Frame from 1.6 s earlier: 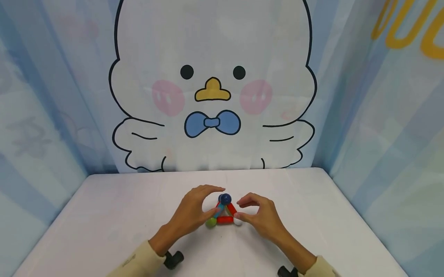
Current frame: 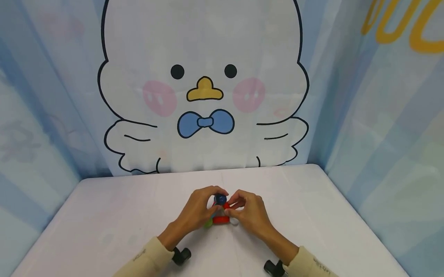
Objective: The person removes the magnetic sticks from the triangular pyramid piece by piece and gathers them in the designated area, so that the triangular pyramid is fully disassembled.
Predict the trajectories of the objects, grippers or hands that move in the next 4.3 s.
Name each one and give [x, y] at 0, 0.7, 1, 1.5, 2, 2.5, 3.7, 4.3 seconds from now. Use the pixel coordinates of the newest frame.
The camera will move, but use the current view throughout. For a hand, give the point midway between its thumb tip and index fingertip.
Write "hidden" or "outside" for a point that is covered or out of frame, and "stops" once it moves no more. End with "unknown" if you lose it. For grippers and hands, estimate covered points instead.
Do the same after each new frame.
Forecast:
navy magnetic ball: [221, 200] [221, 200] [219, 198] [213, 196] [205, 195] [198, 201] [194, 212] [194, 212]
light blue magnetic stick: hidden hidden hidden hidden [214, 198] [210, 202] [206, 209] [207, 209]
light blue magnetic stick: hidden hidden hidden [210, 212] [208, 211] [207, 215] [204, 222] [204, 222]
red magnetic stick: [228, 208] [228, 207] [227, 206] [231, 205] [236, 206] [244, 209] [253, 220] hidden
red magnetic stick: [214, 209] [214, 209] [214, 209] [214, 209] [214, 209] [216, 213] [217, 216] [217, 218]
green magnetic ball: [208, 223] [208, 223] [208, 223] [208, 223] [208, 223] [213, 226] [215, 230] [215, 230]
white magnetic ball: [234, 221] [234, 221] [234, 221] [234, 221] [234, 221] [239, 219] [241, 220] [244, 220]
left hand: [226, 200] [226, 200] [224, 199] [218, 196] [210, 195] [205, 201] [201, 214] [200, 213]
right hand: [228, 207] [228, 206] [229, 206] [232, 204] [236, 203] [244, 206] [255, 220] [238, 210]

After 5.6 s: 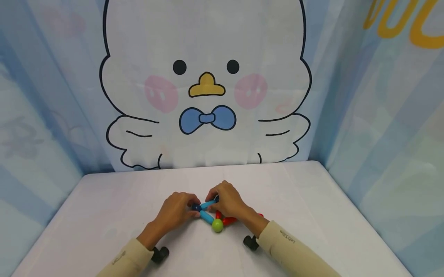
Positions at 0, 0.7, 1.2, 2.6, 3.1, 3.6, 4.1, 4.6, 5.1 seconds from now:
navy magnetic ball: [196, 208] [196, 208] [197, 208] [192, 207] [172, 194] [152, 190] stops
navy magnetic ball: [216, 199] [221, 197] [224, 196] hidden hidden hidden hidden hidden [226, 199]
light blue magnetic stick: [208, 204] [214, 194] stops
green magnetic ball: [218, 225] [219, 223] [227, 226] stops
left hand: [202, 209] [201, 209] [202, 209] [198, 207] [177, 194] [158, 190] [157, 191] [164, 187] [192, 191]
right hand: [208, 205] [214, 194] [215, 193] [209, 215] [209, 216] [210, 216] [210, 217] [210, 219] [220, 200]

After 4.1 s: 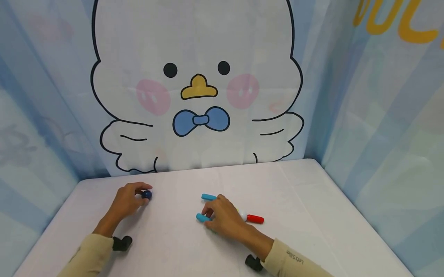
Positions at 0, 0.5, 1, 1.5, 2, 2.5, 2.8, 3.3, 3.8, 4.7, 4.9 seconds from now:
light blue magnetic stick: [209, 198] [209, 198] [209, 198] [207, 200] [209, 203] [201, 203] [189, 204] [163, 210] [131, 215] [104, 231] [103, 231]
left hand: [153, 194] [160, 190] [187, 193] [206, 199] [209, 204] [202, 203] [191, 203] [164, 209] [133, 214] [106, 229] [107, 230]
right hand: [205, 218] [205, 220] [214, 201] [217, 197] stops

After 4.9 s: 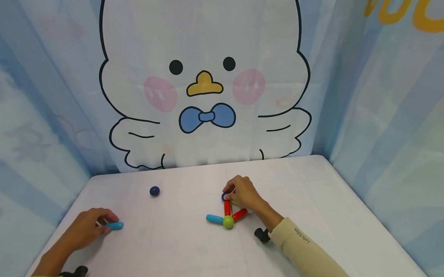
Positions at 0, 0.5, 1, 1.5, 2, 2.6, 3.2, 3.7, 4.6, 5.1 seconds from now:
light blue magnetic stick: [214, 219] [214, 219] [214, 219] [214, 219] [214, 219] [214, 221] [201, 220] [167, 222] [116, 240] [116, 241]
left hand: [117, 224] [138, 215] [180, 214] [209, 215] [216, 219] [218, 221] [204, 220] [171, 223] [123, 238] [122, 242]
right hand: [225, 195] [225, 194] [225, 195] [225, 194] [226, 216] [228, 221] stops

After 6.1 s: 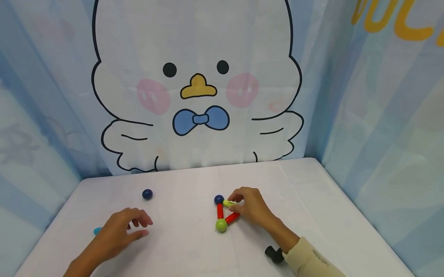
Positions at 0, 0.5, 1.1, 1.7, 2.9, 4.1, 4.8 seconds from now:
navy magnetic ball: [219, 200] [218, 201] [212, 210] [211, 210] [211, 211] [211, 212] [203, 205]
red magnetic stick: [220, 211] [220, 211] [219, 221] [219, 222] [220, 221] stops
yellow-green magnetic stick: [230, 203] [228, 204] [224, 210] [223, 209] [228, 201] [223, 206] [223, 206]
green magnetic ball: [221, 225] [221, 226] [228, 233] stops
left hand: [153, 227] [181, 225] [207, 211] [215, 210] [215, 210] [214, 211] [207, 204]
right hand: [230, 204] [229, 204] [223, 210] [220, 210] [225, 200] [220, 219] [219, 218]

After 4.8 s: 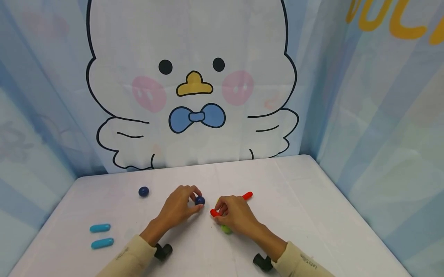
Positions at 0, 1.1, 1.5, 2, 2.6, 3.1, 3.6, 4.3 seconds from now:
navy magnetic ball: [200, 202] [166, 187] stops
red magnetic stick: [216, 215] [215, 216] [215, 216] [216, 216] [217, 217] [217, 218] [215, 222] [198, 221]
left hand: [204, 201] [170, 187] [170, 184] [172, 184] [203, 205] [218, 219] [216, 222] [200, 222]
right hand: [216, 214] [216, 216] [216, 216] [218, 217] [226, 224] stops

